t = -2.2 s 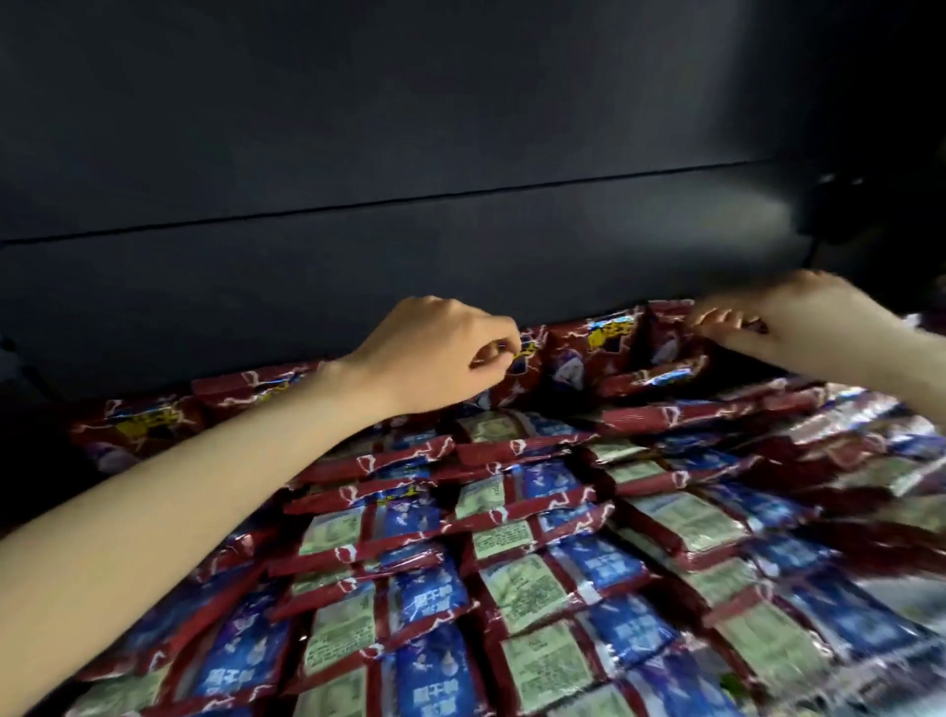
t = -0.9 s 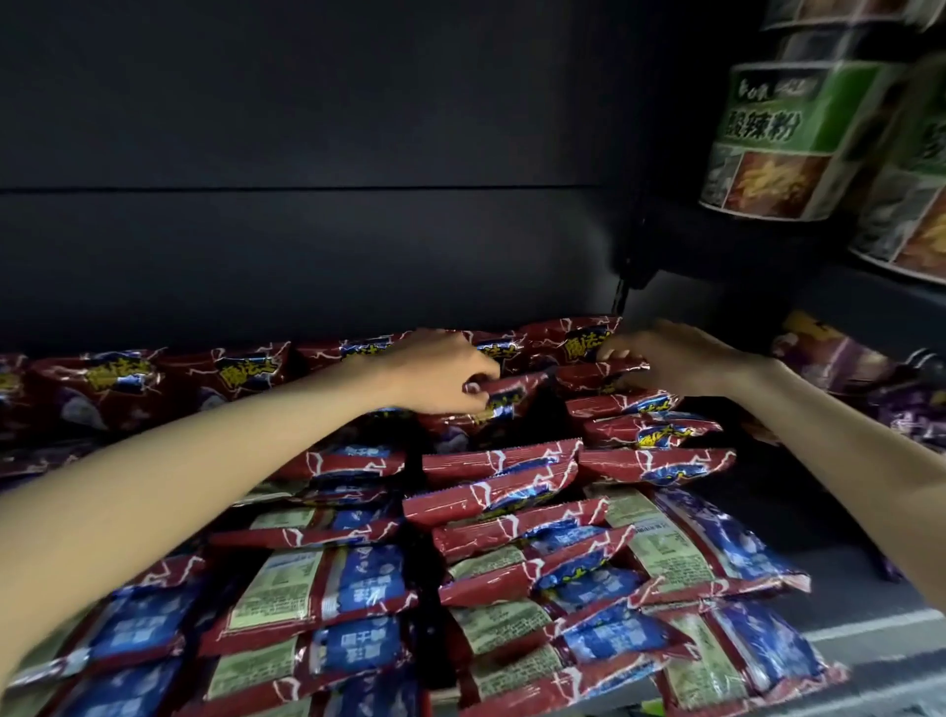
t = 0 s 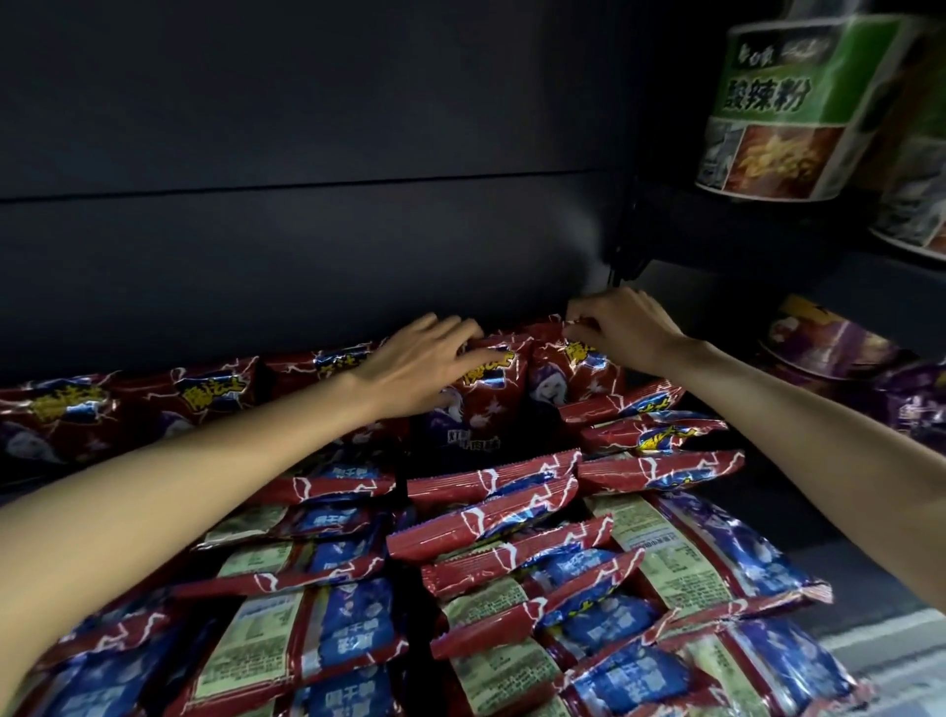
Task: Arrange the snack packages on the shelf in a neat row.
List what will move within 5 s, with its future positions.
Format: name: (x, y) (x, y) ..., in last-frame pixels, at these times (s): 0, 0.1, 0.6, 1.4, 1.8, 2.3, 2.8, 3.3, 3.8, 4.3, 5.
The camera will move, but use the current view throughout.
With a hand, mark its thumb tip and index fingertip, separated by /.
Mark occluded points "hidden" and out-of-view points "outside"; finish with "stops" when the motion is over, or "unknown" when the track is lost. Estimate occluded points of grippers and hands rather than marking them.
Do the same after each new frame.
dark red snack packet: (476, 399) (475, 395) (472, 399) (471, 411) (470, 408) (472, 408) (479, 372) stops
dark red snack packet: (571, 370) (570, 366) (568, 369) (582, 352) stops
dark red snack packet: hidden hidden hidden hidden hidden hidden outside outside (22, 474) (27, 483) (12, 454)
dark red snack packet: (158, 493) (158, 493) (158, 493) (158, 493) (158, 493) (158, 493) (158, 493) (158, 489) (142, 445) (176, 451) (195, 430)
left hand: (447, 404)/(493, 344) (451, 403)/(495, 341) (452, 439)/(512, 378) (340, 391)/(348, 362) (337, 377)/(349, 345) (337, 425)/(371, 367) (58, 529)/(82, 484) outside (9, 502)/(67, 429) (13, 512)/(82, 438) (45, 443)/(83, 373)
right hand: (564, 328)/(573, 327) (565, 326)/(574, 327) (574, 372)/(546, 330) (435, 382)/(407, 351) (407, 368)/(364, 340) (414, 378)/(386, 329) (215, 454)/(214, 443) (132, 509)/(109, 463) (119, 487)/(121, 405) (176, 461)/(134, 409) (161, 421)/(165, 372)

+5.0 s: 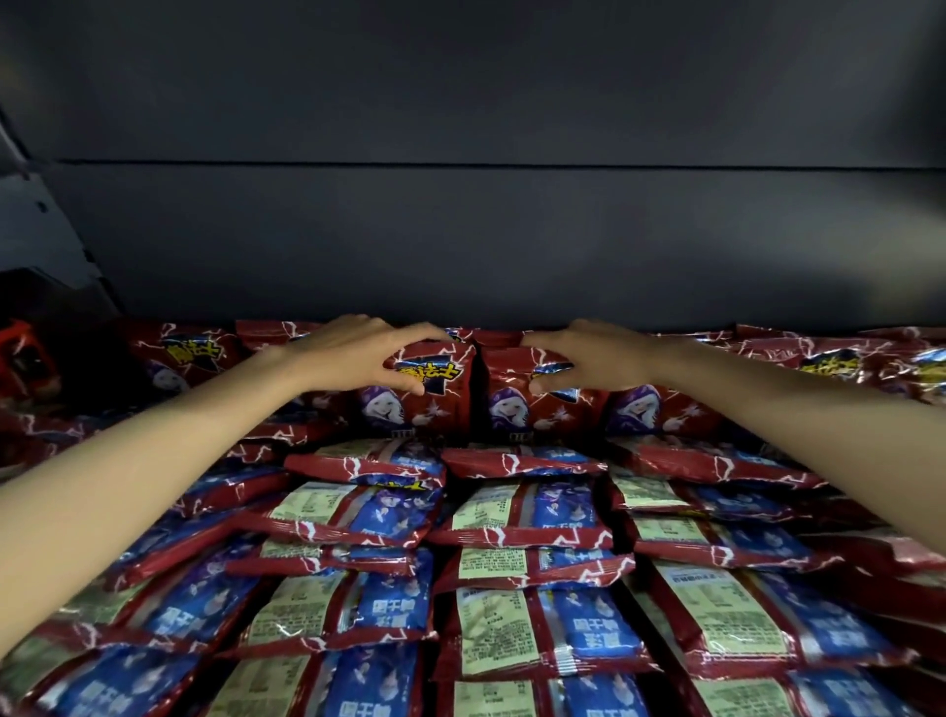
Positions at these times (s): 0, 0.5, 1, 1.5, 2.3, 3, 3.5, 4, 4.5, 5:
dark red snack packet: (541, 393) (536, 392) (544, 394) (540, 393) (528, 377) stops
dark red snack packet: hidden hidden hidden hidden (64, 444) (124, 393) (125, 416) (178, 386) (180, 379) (176, 386)
dark red snack packet: hidden hidden hidden hidden (210, 437) (230, 391) (244, 397) (277, 391) (286, 391) (297, 390)
left hand: (430, 384)/(450, 327) (430, 382)/(464, 322) (502, 400)/(512, 357) (498, 408)/(514, 361) (94, 448)/(121, 418) (146, 387)/(173, 352) (129, 430)/(178, 400) (197, 387)/(212, 329) (196, 394)/(204, 335) (207, 396)/(222, 318)
right hand: (527, 381)/(511, 335) (517, 358)/(514, 326) (581, 371)/(557, 358) (582, 357)/(546, 342) (278, 451)/(259, 412) (247, 401)/(194, 377) (279, 405)/(214, 389) (295, 356)/(204, 318) (300, 365)/(218, 324) (313, 344)/(257, 342)

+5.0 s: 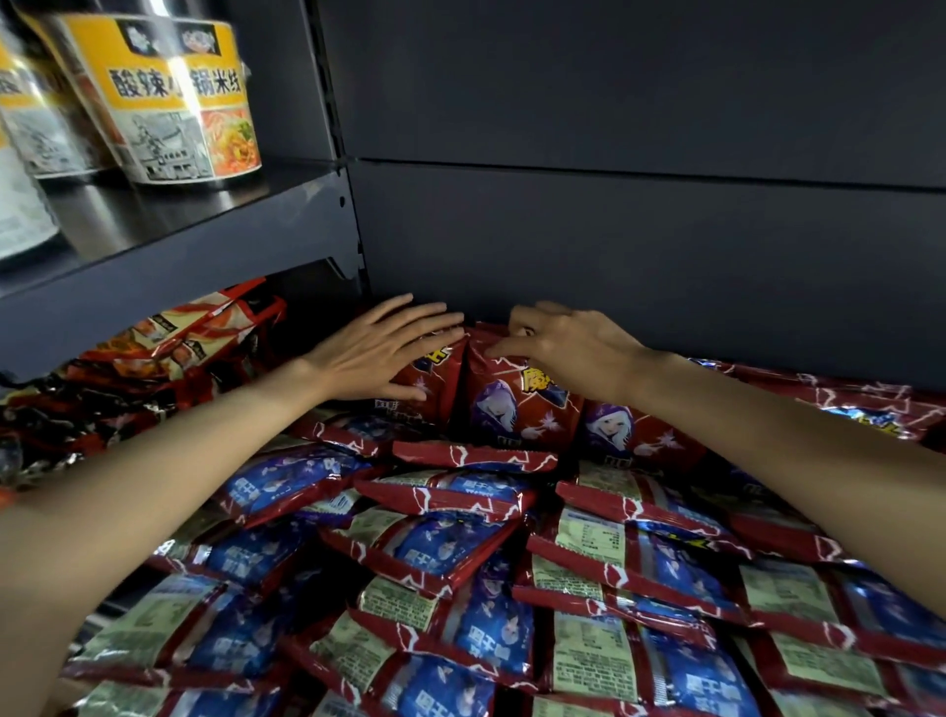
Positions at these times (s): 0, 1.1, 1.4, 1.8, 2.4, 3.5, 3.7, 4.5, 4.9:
dark red snack packet: (417, 378) (398, 384) (403, 385) (412, 380) (415, 380) (405, 376) stops
left hand: (431, 390)/(458, 316) (351, 454)/(382, 414) (359, 446)/(384, 408) (386, 389)/(405, 368) (404, 379)/(421, 329) (485, 369)/(495, 326) (638, 396)/(647, 384) outside outside
right hand: (545, 354)/(492, 344) (419, 367)/(365, 330) (427, 365)/(374, 334) (417, 332)/(418, 312) (455, 348)/(441, 312) (581, 398)/(561, 355) (733, 439)/(690, 409) outside outside

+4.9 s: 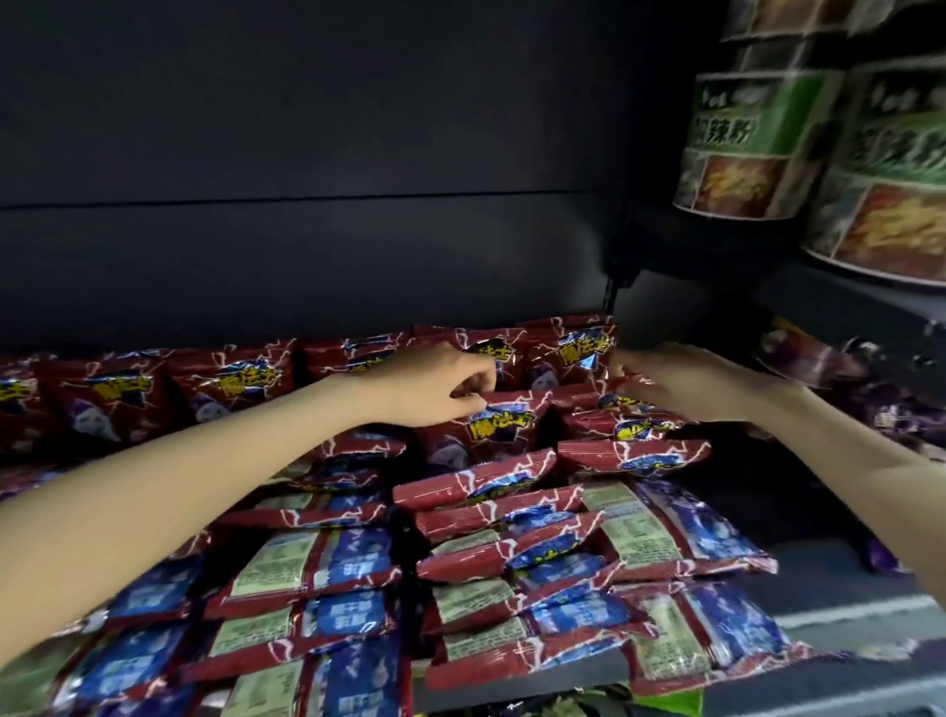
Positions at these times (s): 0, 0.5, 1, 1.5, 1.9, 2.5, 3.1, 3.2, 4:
dark red snack packet: (485, 426) (474, 413) (476, 404) (476, 402) (478, 405) (469, 403) stops
dark red snack packet: (603, 396) (569, 382) (570, 383) (570, 385) (573, 384) (593, 367) stops
dark red snack packet: (177, 465) (177, 465) (177, 465) (177, 465) (177, 465) (177, 465) (212, 458) (216, 456) (242, 421)
dark red snack packet: (347, 446) (347, 446) (347, 446) (347, 446) (347, 446) (347, 446) (342, 437) (355, 432) (366, 412)
left hand: (487, 402)/(489, 393) (465, 411)/(493, 365) (454, 433)/(501, 346) (460, 429)/(509, 344) (468, 438)/(511, 345) (245, 438)/(267, 412) (217, 469)/(256, 428) (225, 467)/(261, 427) (256, 408)/(272, 362)
right hand: (613, 384)/(601, 370) (587, 385)/(559, 362) (577, 396)/(554, 357) (579, 391)/(544, 347) (585, 391)/(550, 349) (370, 430)/(354, 401) (315, 457)/(280, 392) (327, 450)/(295, 395) (345, 387)/(337, 350)

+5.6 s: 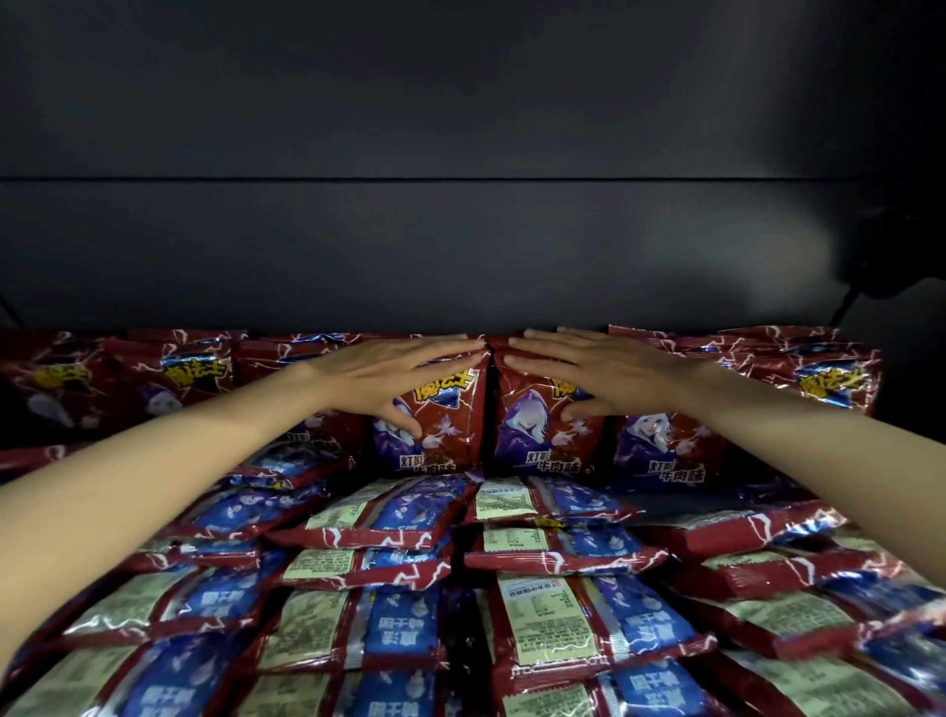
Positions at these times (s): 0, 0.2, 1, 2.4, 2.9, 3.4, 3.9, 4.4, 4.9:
dark red snack packet: hidden hidden outside outside outside outside outside outside (52, 414)
dark red snack packet: (550, 414) (551, 414) hidden (489, 412) (489, 412) (489, 412) hidden hidden hidden
dark red snack packet: hidden hidden (4, 474) (72, 417) (109, 415) (79, 421) outside stops
dark red snack packet: hidden hidden (88, 497) (211, 420) (214, 417) (230, 423) (149, 422) (28, 415) (28, 415)
right hand: (555, 403)/(514, 349) (552, 401)/(509, 338) (222, 488)/(201, 418) (286, 367)/(274, 348) (301, 408)/(259, 367) (335, 432)/(262, 359) (192, 445)/(211, 412) (25, 513)/(15, 469) outside/(2, 466)

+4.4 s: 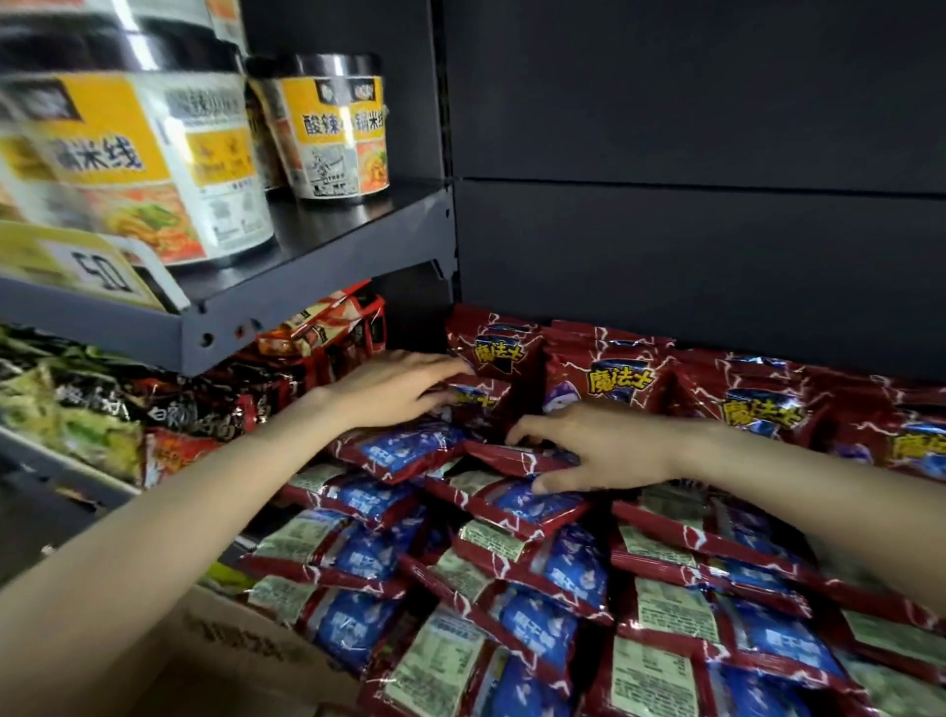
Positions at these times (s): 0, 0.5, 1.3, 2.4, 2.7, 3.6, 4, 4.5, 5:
dark red snack packet: (461, 396) (497, 388) (483, 383) (502, 365) (502, 365) hidden hidden hidden hidden
dark red snack packet: (396, 446) (396, 446) (438, 431) (461, 402) (474, 410) (491, 406) (482, 396) (487, 402) (492, 404)
dark red snack packet: (525, 458) (525, 458) (525, 458) (556, 448) (599, 431) (593, 425) stops
left hand: (455, 396)/(476, 367) (489, 378)/(510, 334) (415, 428)/(440, 410) (460, 399)/(492, 355) (478, 418)/(505, 365) (496, 415)/(515, 330) (484, 408)/(493, 328) (494, 409)/(454, 302) (489, 409)/(480, 308)
right hand: (529, 481)/(502, 435) (527, 464)/(506, 433) (528, 397)/(503, 357) (553, 460)/(527, 406) (588, 420)/(558, 368) (586, 401)/(569, 345) (580, 437)/(561, 358) (573, 446)/(563, 345) (580, 450)/(556, 351)

